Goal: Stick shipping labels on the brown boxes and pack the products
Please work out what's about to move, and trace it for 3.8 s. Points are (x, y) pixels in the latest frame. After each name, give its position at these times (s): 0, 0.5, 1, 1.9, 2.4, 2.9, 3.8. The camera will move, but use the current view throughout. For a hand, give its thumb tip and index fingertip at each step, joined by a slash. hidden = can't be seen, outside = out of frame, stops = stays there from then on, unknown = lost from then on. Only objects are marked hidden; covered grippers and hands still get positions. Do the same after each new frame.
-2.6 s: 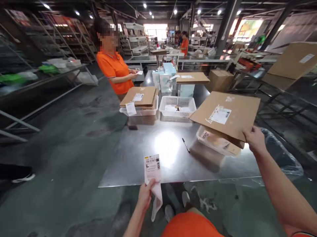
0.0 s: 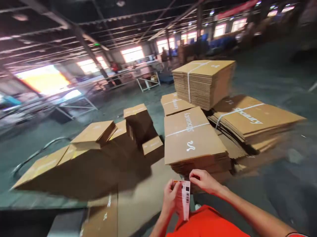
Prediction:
long white shipping label strip: (183, 197) (172, 172) (175, 169) (178, 158) (177, 159) (177, 159) (218, 147)
thick bundle of flat brown boxes: (204, 82) (204, 82) (204, 82) (205, 80) (203, 79) (215, 76) (227, 100)
white packing strap: (189, 76) (189, 76) (189, 76) (187, 79) (185, 82) (219, 68) (260, 89)
single flat brown box: (204, 67) (204, 67) (204, 67) (203, 66) (202, 68) (210, 70) (234, 77)
left hand: (180, 182)/(177, 190) (164, 155)/(165, 158) (171, 157)/(170, 160) (173, 153)/(175, 154) unknown
right hand: (189, 179)/(190, 184) (219, 129)/(218, 130) (210, 129)/(208, 131) (186, 87)/(187, 85) (186, 82)/(186, 84) (217, 54)/(218, 55) (256, 107)/(254, 110)

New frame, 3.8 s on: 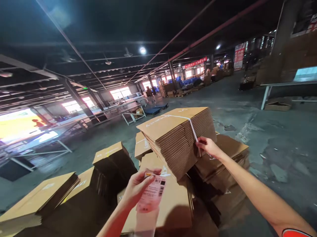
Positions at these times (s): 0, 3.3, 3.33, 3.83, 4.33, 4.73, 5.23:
long white shipping label strip: (150, 203) (140, 195) (140, 195) (137, 206) outside hidden hidden
thick bundle of flat brown boxes: (177, 137) (157, 140) (156, 139) (144, 140) (142, 140) (142, 140) hidden
white packing strap: (193, 128) (162, 118) (160, 118) (121, 129) hidden hidden hidden
single flat brown box: (172, 120) (162, 123) (161, 123) (163, 122) (223, 119) hidden hidden
left hand: (154, 175)/(155, 178) (163, 155)/(164, 156) (164, 155)/(164, 156) (164, 160)/(164, 161) outside unknown
right hand: (195, 143)/(197, 144) (190, 126)/(194, 134) (189, 125)/(193, 134) (176, 128)/(183, 134) (308, 132)/(302, 133) unknown

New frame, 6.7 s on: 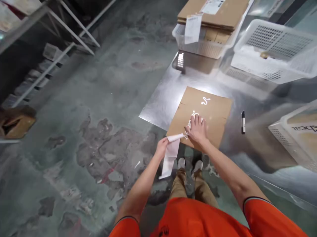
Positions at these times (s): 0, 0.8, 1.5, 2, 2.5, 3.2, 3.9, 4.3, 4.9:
long white shipping label strip: (171, 155) outside hidden outside outside hidden hidden hidden hidden
small white paper slip: hidden hidden hidden hidden hidden outside outside (243, 169) (204, 117)
left hand: (171, 141)/(172, 142) (300, 192)/(282, 194) unknown

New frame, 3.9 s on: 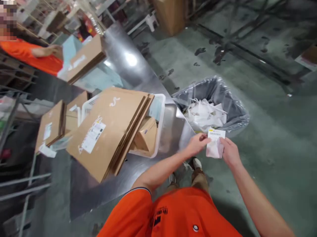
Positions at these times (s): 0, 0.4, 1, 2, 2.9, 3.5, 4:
small white paper slip: (215, 144) (126, 182) (101, 168) (103, 167) (85, 120) (84, 113) (88, 119)
black and white marker pen: (123, 152) (123, 152) hidden (122, 156) (122, 164) (122, 161) (106, 119)
white perforated basket with sachets: (89, 107) (89, 107) (89, 107) (89, 107) (89, 107) (89, 107) (90, 114)
left hand: (206, 138)/(206, 136) (124, 182)/(125, 185) (101, 174)/(98, 166) (101, 173)/(103, 169) (82, 119)/(81, 116) (82, 114)/(83, 110) (97, 129)/(99, 125)
right hand: (219, 139)/(216, 139) (139, 170)/(140, 171) unknown

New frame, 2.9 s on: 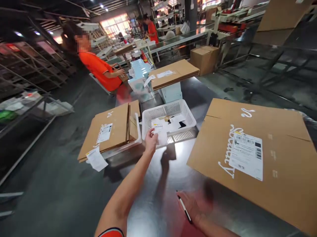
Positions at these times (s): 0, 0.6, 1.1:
small white paper slip: (159, 134) (155, 125) (154, 133)
black and white marker pen: (184, 207) (189, 202) (178, 136)
white perforated basket with sachets: (169, 120) (169, 120) (164, 128)
left hand: (158, 132)/(155, 128) (154, 125)/(154, 121) (165, 148)/(164, 142)
right hand: (182, 198)/(176, 194) (180, 197)/(179, 190) (172, 142)/(174, 132)

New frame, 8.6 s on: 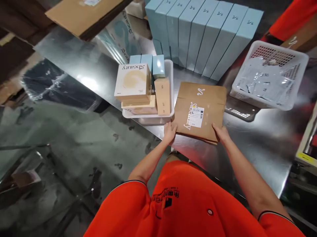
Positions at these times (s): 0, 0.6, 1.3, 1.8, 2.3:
small stack of labelled flat brown boxes: (199, 112) (197, 111) (194, 106) (195, 106) (197, 107)
left hand: (176, 125)/(172, 121) (173, 125)/(169, 121) (174, 123)/(169, 120) (175, 123)/(169, 120) (154, 117)/(154, 111)
right hand: (212, 123)/(214, 124) (210, 129)/(212, 125) (208, 124)/(211, 117) (207, 124)/(212, 118) (212, 121)/(218, 115)

